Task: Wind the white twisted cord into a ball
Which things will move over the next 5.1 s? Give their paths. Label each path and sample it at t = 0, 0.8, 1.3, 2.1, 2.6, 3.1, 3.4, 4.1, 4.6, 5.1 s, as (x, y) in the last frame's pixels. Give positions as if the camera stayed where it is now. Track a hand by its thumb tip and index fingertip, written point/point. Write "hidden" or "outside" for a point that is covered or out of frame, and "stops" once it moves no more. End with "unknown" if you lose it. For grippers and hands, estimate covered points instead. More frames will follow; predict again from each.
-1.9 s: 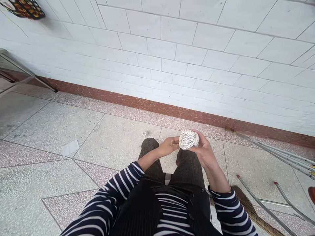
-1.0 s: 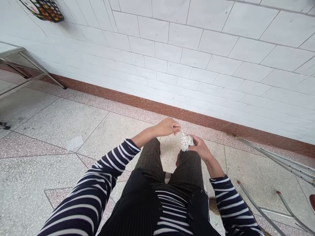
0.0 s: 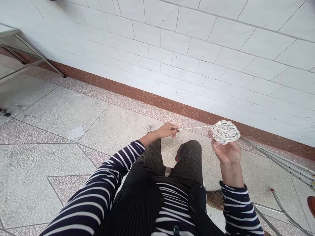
ball of white twisted cord: (225, 132) (221, 127) (209, 130) (215, 127) (200, 128) (197, 130) (184, 140) (207, 126) (186, 140) (219, 122)
left hand: (175, 132)/(179, 135) (185, 138)/(182, 143) (180, 130)/(182, 124) (176, 123)/(179, 119) (181, 144)/(184, 145) (177, 146)/(175, 148) (182, 127)/(183, 130) (179, 146)/(177, 149) (184, 126)/(184, 129) (183, 137)/(182, 142)
right hand: (226, 138)/(225, 125) (223, 132)/(224, 122) (209, 135)/(210, 125) (213, 131)/(215, 123) (197, 131)/(201, 124) (193, 132)/(199, 126) (183, 144)/(184, 134) (202, 127)/(208, 125) (186, 146)/(186, 135) (217, 124)/(223, 121)

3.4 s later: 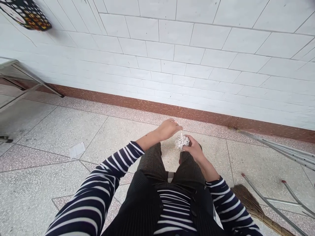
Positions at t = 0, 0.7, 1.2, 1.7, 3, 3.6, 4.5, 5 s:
ball of white twisted cord: (182, 142) (201, 125) (182, 142) (211, 120) (209, 117) (192, 143) (247, 143) (254, 144)
left hand: (177, 129)/(180, 132) (177, 149)/(176, 152) (180, 129)/(180, 132) (180, 140)/(180, 144) (179, 151)/(176, 155) (186, 134)/(186, 138) (163, 111)/(163, 115) (164, 111)/(168, 113)
right hand: (181, 147)/(182, 136) (196, 127)/(203, 124) (183, 148)/(182, 137) (209, 123)/(215, 119) (205, 122)/(214, 112) (192, 153)/(193, 132) (251, 149)/(251, 135) (258, 148)/(252, 130)

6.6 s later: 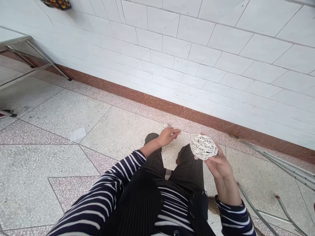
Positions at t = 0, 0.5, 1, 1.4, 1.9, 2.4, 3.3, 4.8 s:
ball of white twisted cord: (203, 147) (192, 144) (202, 134) (182, 155) (207, 134) (186, 154) (211, 139) (244, 135)
left hand: (179, 134)/(181, 136) (188, 148)/(191, 139) (182, 162)/(179, 167) (180, 139)/(180, 142) (179, 157)/(178, 161) (182, 140)/(181, 143) (174, 141)/(175, 144) (179, 128)/(182, 124)
right hand: (207, 156)/(203, 135) (192, 151)/(196, 136) (196, 138)/(205, 129) (183, 163)/(182, 147) (201, 139)/(212, 132) (187, 162)/(187, 146) (213, 146)/(211, 132) (243, 141)/(244, 122)

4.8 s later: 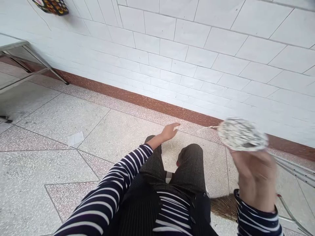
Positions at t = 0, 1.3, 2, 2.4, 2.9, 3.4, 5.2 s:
ball of white twisted cord: (242, 135) hidden (215, 130) (195, 141) (198, 160) (226, 153) (289, 164)
left hand: (178, 130)/(181, 125) (185, 132)/(183, 135) (186, 147)/(182, 153) (184, 147)/(179, 152) (182, 148)/(180, 151) (177, 138)/(179, 141) (166, 125)/(169, 126)

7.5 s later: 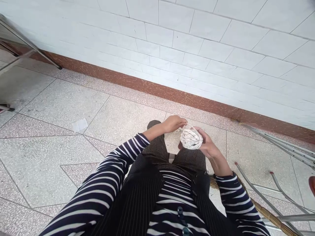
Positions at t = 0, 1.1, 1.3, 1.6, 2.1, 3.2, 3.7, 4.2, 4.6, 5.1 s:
ball of white twisted cord: (191, 138) (192, 131) (193, 134) (196, 134) (203, 129) (207, 116) (228, 102) (243, 96) (280, 101) (294, 118)
left hand: (186, 124)/(182, 128) (190, 122)/(194, 122) (185, 118)/(188, 120) (177, 112)/(175, 116) (188, 133)/(194, 127) (189, 117)/(187, 122) (179, 115)/(181, 117) (172, 115)/(172, 117) (162, 97)/(163, 98) (160, 65)/(161, 67)
right hand: (190, 139)/(190, 129) (196, 138)/(191, 124) (198, 140)/(192, 125) (202, 142)/(195, 126) (208, 136)/(199, 118) (209, 123)/(206, 109) (230, 108)/(228, 91) (250, 105)/(253, 84) (311, 109)/(305, 85) outside/(301, 103)

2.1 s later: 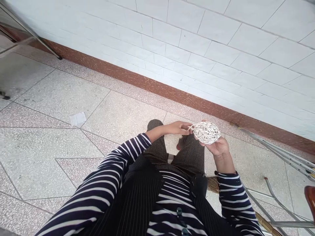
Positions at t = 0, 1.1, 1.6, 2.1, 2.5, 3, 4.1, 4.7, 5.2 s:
ball of white twisted cord: (206, 132) (211, 120) (236, 108) (254, 103) (296, 112) (305, 129) (195, 121) (210, 120) (185, 137)
left hand: (190, 135)/(196, 130) (191, 119)/(190, 124) (182, 116)/(183, 118) (174, 115)/(174, 118) (165, 96)/(166, 98) (166, 64)/(166, 66) (184, 134)/(180, 138) (183, 133)/(182, 138) (182, 128)/(181, 130)
right hand: (211, 140)/(202, 120) (213, 126)/(210, 112) (238, 114)/(237, 96) (260, 113)/(265, 92) outside outside/(313, 115) (191, 126)/(197, 118) (208, 125)/(214, 118) (188, 140)/(185, 132)

